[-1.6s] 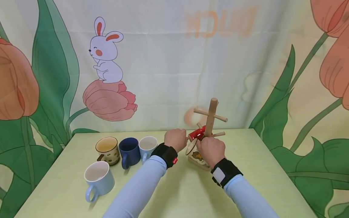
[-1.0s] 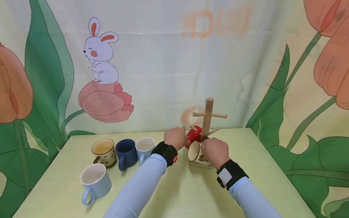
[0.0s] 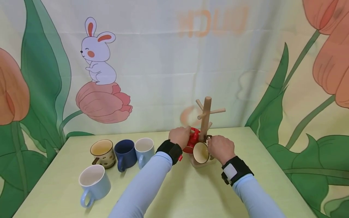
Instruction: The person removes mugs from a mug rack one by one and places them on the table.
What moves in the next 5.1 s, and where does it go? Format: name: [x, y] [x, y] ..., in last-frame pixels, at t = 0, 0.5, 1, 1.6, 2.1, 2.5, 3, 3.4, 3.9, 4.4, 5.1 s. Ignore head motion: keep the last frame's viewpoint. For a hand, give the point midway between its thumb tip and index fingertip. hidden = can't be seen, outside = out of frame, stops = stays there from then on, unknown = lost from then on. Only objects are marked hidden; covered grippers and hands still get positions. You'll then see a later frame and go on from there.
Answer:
tall cream patterned mug: [202, 153] [205, 152] [210, 151] [212, 150] [211, 150] [211, 149] [211, 149] [211, 149] [210, 150] [209, 149] [213, 146]
left hand: [183, 130] [182, 131] [184, 133] [184, 134] [184, 135] [181, 138] [169, 162] [160, 177] [158, 181] [156, 184] [155, 187]
right hand: [202, 141] [204, 139] [205, 136] [205, 134] [205, 133] [212, 133] [218, 145] [209, 147] [204, 146] [203, 147] [204, 143]

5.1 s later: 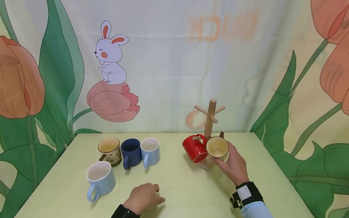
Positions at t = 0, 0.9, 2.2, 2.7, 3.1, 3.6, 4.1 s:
tall cream patterned mug: [218, 148] [223, 159] [196, 193] [198, 193] [198, 186] [186, 176] [168, 169]
left hand: [158, 187] [160, 182] [181, 175] [179, 180] [179, 176] [171, 171] [157, 167]
right hand: [209, 145] [216, 147] [189, 173] [191, 173] [194, 166] [195, 162] [203, 168]

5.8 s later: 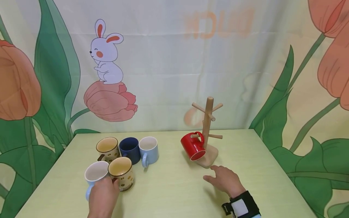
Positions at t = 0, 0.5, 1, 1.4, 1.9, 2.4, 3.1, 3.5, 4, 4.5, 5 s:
red mug: [193, 147] [193, 147] [193, 147] [193, 147] [193, 147] [193, 147] [195, 148] [197, 149] [198, 151] [202, 153] [204, 153]
left hand: [118, 174] [118, 177] [120, 168] [135, 161] [155, 152] [169, 144] [186, 135] [188, 136] [187, 140] [191, 144] [193, 144]
right hand: [200, 167] [200, 167] [201, 167] [201, 165] [205, 158] [211, 145] [209, 135] [209, 134] [208, 132] [207, 129] [207, 128]

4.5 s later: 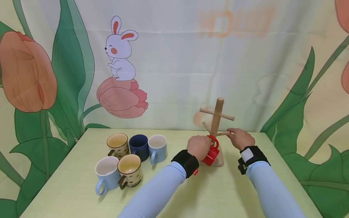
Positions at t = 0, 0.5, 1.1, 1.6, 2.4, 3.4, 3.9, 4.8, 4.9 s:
red mug: [211, 154] [213, 154] [208, 154] [203, 152] [206, 153] [210, 155] [216, 154] stops
left hand: [200, 144] [203, 145] [192, 137] [184, 136] [187, 134] [192, 130] [194, 134] stops
right hand: [217, 130] [217, 129] [210, 135] [201, 142] [204, 143] [210, 143] [213, 137] [215, 135] [215, 135]

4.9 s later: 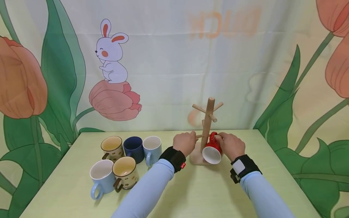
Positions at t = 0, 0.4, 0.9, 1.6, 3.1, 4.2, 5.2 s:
red mug: [213, 151] [214, 150] [214, 150] [213, 151] [210, 150] [224, 155] [200, 173]
left hand: [188, 136] [183, 142] [177, 160] [167, 179] [168, 183] [167, 184] [174, 168]
right hand: [209, 133] [213, 136] [219, 143] [210, 148] [205, 149] [216, 147] [195, 158]

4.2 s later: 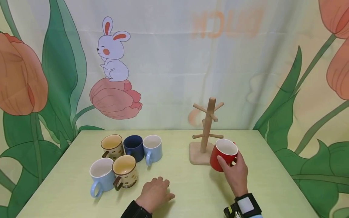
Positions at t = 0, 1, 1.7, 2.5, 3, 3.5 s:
red mug: [224, 155] [200, 172] [195, 190] [190, 180] [173, 169] [158, 168]
left hand: [167, 183] [174, 168] [180, 179] [174, 179] [163, 171] [151, 169]
right hand: [216, 147] [195, 158] [188, 170] [191, 160] [202, 158] [203, 158]

